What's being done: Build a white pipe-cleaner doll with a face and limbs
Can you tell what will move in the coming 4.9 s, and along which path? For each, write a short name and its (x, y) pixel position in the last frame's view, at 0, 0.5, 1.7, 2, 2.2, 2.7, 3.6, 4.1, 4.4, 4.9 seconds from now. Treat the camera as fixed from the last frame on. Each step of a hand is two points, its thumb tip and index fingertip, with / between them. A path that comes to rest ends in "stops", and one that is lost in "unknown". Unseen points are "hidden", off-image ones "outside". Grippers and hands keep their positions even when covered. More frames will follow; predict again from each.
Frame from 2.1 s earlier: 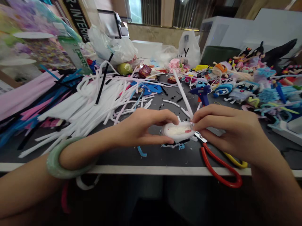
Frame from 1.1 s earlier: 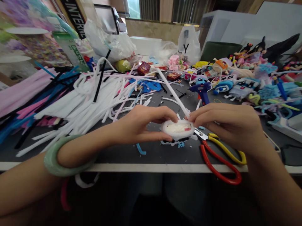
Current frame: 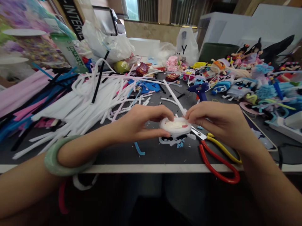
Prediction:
right hand: (195, 117)/(189, 126) (194, 121)/(191, 113) (187, 128)/(189, 125) (187, 127)/(188, 123) (186, 127)/(189, 123) (185, 128)/(187, 121) (187, 128)/(188, 127) (187, 128)/(188, 128) (187, 128)/(188, 128) (186, 129)/(188, 126)

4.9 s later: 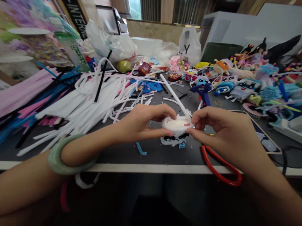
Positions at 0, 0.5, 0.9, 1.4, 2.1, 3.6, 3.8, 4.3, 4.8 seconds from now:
white pipe-cleaner doll: (177, 128) (177, 129) (177, 128) (177, 129) (175, 126) (165, 110) (164, 108) (160, 103) (162, 106)
left hand: (173, 136)/(175, 121) (173, 137)/(175, 122) (173, 138)/(175, 122) (173, 137)/(176, 122) (180, 146)/(183, 125) (165, 102)/(162, 103) (163, 97)/(163, 100) (153, 89)/(154, 96) (156, 90)/(159, 99)
right hand: (189, 129)/(192, 126) (190, 130)/(191, 126) (191, 130)/(191, 127) (192, 131)/(192, 126) (188, 129)/(190, 124) (180, 121)/(183, 132) (182, 118)/(185, 129) (184, 115)/(186, 123) (181, 126)/(191, 130)

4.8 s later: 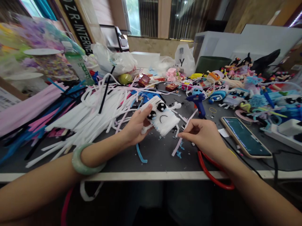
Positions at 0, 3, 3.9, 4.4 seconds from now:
white pipe-cleaner doll: (160, 116) (163, 117) (165, 119) (163, 122)
left hand: (155, 104)/(157, 110) (162, 110)/(160, 110) (166, 121)/(165, 111) (167, 136)/(169, 111)
right hand: (178, 134)/(187, 137) (179, 126)/(180, 132) (184, 123)/(183, 128) (184, 124)/(184, 130)

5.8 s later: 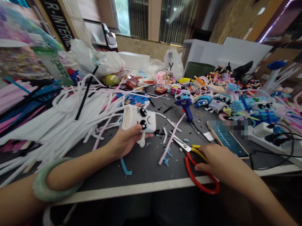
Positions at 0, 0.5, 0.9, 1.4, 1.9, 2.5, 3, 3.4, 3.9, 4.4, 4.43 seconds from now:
white pipe-cleaner doll: (139, 120) (136, 120) (137, 122) (138, 123) (147, 132) (150, 134) (150, 132) (150, 132) (148, 130) stops
red and yellow scissors: (194, 157) (191, 147) (211, 143) (210, 132) (192, 140) (191, 141) (191, 139) stops
right hand: (197, 165)/(202, 161) (198, 152)/(201, 148) (216, 155)/(222, 150) (201, 138)/(212, 123) (187, 147)/(195, 130) (187, 145)/(198, 138) (183, 145)/(195, 133) (182, 145)/(191, 131) (184, 145)/(192, 129) (184, 145)/(193, 132) (185, 145)/(193, 132)

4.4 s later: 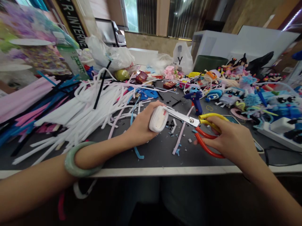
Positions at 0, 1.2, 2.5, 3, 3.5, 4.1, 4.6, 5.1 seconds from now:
white pipe-cleaner doll: (159, 119) (156, 117) (159, 122) (160, 123) (158, 119) (158, 120) (161, 125) (167, 135)
red and yellow scissors: (202, 127) (204, 127) hidden (207, 137) (208, 135) (203, 132) (205, 137) (204, 138)
left hand: (158, 127)/(164, 107) (154, 124)/(161, 105) (156, 125)/(166, 110) (156, 126)/(166, 111) (154, 124)/(163, 108) (157, 126)/(162, 107) (160, 131)/(168, 112) (165, 141)/(177, 123)

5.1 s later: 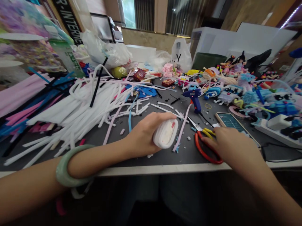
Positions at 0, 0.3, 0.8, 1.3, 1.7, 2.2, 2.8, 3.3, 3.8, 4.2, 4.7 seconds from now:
white pipe-cleaner doll: (166, 133) (168, 137) stops
red and yellow scissors: (203, 135) (206, 135) (217, 137) stops
left hand: (164, 138)/(176, 120) (162, 136)/(179, 123) (160, 138)/(179, 125) (157, 137)/(179, 125) (158, 135)/(179, 125) (159, 134)/(178, 125) (158, 134)/(177, 124) (158, 136)/(177, 125) stops
right hand: (203, 136)/(212, 140) (184, 137)/(180, 132) (183, 132)/(179, 134) (181, 131)/(180, 134) (182, 130)/(179, 131) (182, 132)/(180, 133) (184, 132)/(181, 135) (184, 131)/(182, 135) (185, 131)/(183, 134) (186, 130)/(185, 133) (185, 132)/(185, 137)

